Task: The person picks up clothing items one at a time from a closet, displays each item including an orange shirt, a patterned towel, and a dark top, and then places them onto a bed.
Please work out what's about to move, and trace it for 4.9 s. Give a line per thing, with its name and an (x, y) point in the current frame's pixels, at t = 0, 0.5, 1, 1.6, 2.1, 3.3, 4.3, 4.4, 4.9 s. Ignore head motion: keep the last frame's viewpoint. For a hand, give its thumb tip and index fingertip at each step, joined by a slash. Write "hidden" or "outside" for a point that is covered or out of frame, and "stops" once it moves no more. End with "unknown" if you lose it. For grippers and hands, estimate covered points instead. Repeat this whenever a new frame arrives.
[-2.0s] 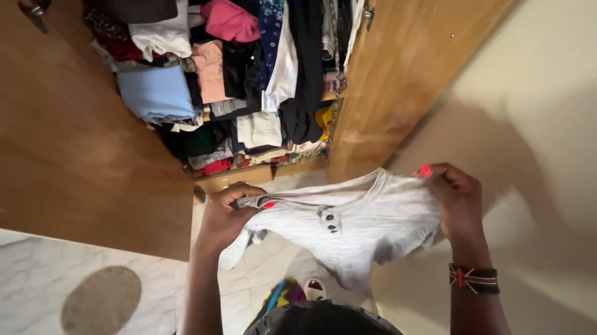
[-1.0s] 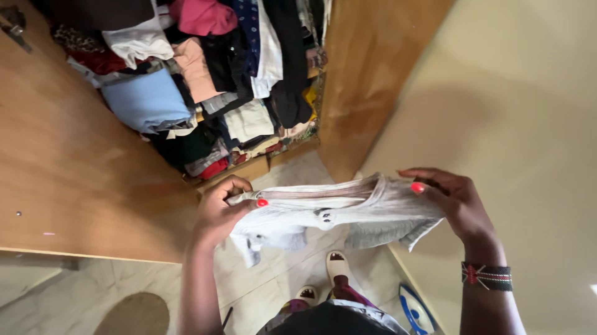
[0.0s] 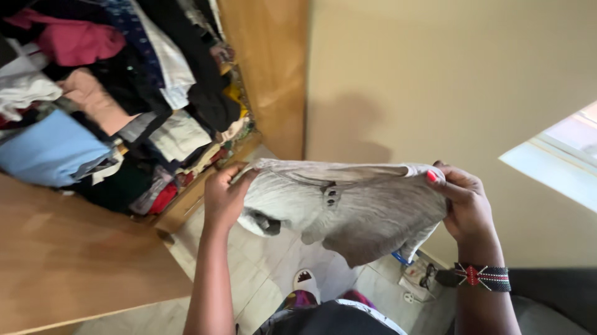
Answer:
light gray buttoned top: (343, 207) (425, 214) (550, 293) outside outside outside hidden hidden hidden
left hand: (255, 170)/(254, 171) (372, 170)/(378, 174) (569, 270)/(572, 258) outside outside outside outside outside outside
right hand: (434, 179)/(429, 176) (512, 206)/(504, 205) (592, 288)/(576, 273) outside outside outside unknown

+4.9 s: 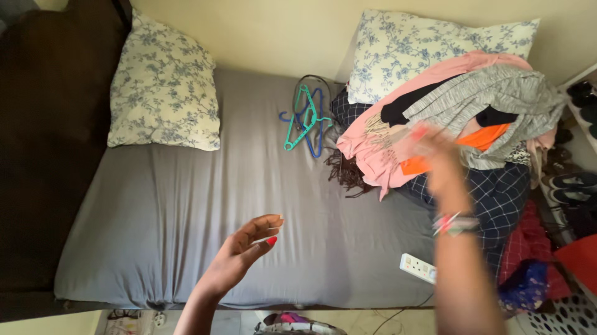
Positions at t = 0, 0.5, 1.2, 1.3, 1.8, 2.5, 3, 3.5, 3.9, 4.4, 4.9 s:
left hand: (269, 243)/(278, 220) (251, 219)/(259, 211) (192, 270)/(201, 256) (183, 286)/(191, 269) outside outside outside outside outside outside outside
right hand: (423, 134)/(419, 130) (298, 204)/(286, 201) (251, 228)/(237, 232) (241, 235)/(226, 240) outside outside outside outside outside outside outside

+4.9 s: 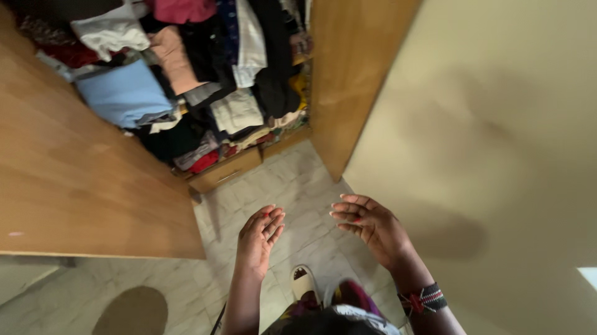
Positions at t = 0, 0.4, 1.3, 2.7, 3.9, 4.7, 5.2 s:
navy blue patterned top: (229, 30) (229, 30) (229, 30) (242, 61) (276, 204) (286, 184) (271, 201)
left hand: (264, 217)/(270, 208) (232, 187)/(238, 179) (214, 121)/(219, 117) (215, 99)/(224, 98) (250, 180)/(256, 173) (243, 200)/(221, 174) (184, 173)/(207, 167)
right hand: (357, 218)/(344, 200) (314, 161)/(299, 150) (257, 44)/(250, 49) (247, 24)/(232, 33) (284, 174)/(267, 149) (304, 118)/(294, 116) (311, 160)/(296, 156)

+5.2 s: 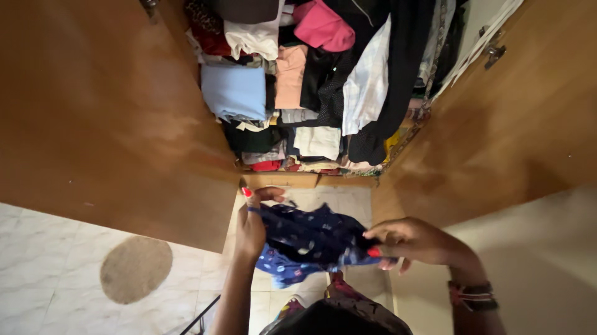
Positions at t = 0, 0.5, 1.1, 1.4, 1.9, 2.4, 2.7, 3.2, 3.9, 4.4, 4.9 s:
navy blue patterned top: (308, 242) (278, 233) (318, 222) (318, 215) (364, 233) (374, 230) (356, 220) (329, 209) (335, 181) (334, 195) (333, 197)
left hand: (255, 194)/(277, 196) (258, 192)/(311, 195) (276, 227)/(280, 189) (247, 203)/(252, 182) (248, 215)/(247, 204) (326, 235)/(319, 220) (307, 227)/(300, 218) (235, 199)/(241, 191) (245, 189)/(261, 175) (241, 188)/(229, 175) (241, 200)/(239, 187)
right hand: (380, 250)/(364, 231) (314, 220)/(318, 212) (361, 193)/(365, 183) (370, 214)/(365, 180) (395, 214)/(388, 202) (400, 208)/(393, 191) (403, 208)/(395, 190) (407, 201)/(399, 189) (406, 184)/(394, 179) (429, 186)/(430, 167) (422, 191)/(425, 184)

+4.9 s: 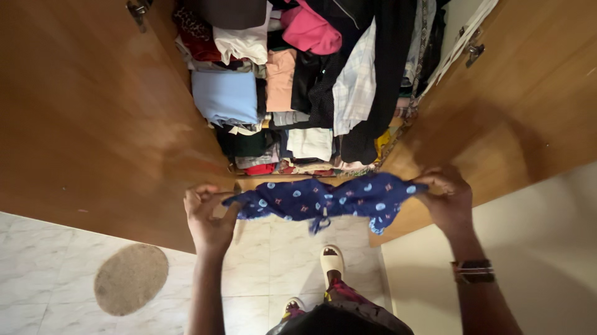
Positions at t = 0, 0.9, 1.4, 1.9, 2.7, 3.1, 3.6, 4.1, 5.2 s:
navy blue patterned top: (325, 199) (322, 210) (322, 249) (328, 236) (375, 310) (397, 332) outside outside outside
left hand: (235, 206)/(232, 194) (252, 212)/(261, 200) (305, 226)/(323, 223) (314, 241)/(322, 224) (368, 298)/(368, 293) (375, 281)/(379, 283) (402, 309)/(404, 309) outside outside
right hand: (413, 189)/(415, 182) (396, 199)/(392, 191) (329, 259)/(335, 248) (357, 270)/(348, 253) (388, 325)/(393, 300) outside outside outside outside

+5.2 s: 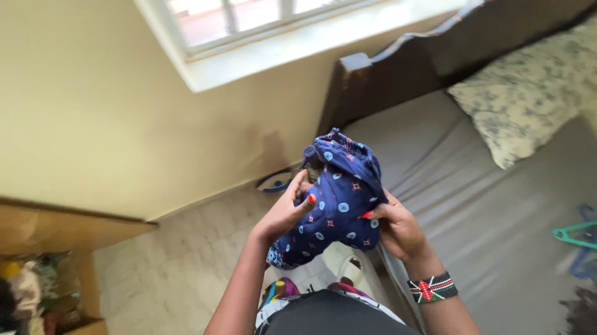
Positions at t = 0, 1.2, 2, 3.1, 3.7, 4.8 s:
navy blue patterned top: (334, 200) (585, 229) outside outside outside hidden
left hand: (318, 202)/(305, 173) (498, 217)/(516, 208) (551, 227)/(549, 212) (560, 206)/(558, 204) (502, 172)/(498, 167) (331, 182)/(335, 177)
right hand: (372, 214)/(357, 187) (555, 275)/(556, 264) outside outside (555, 201)/(545, 194) (366, 181)/(358, 172)

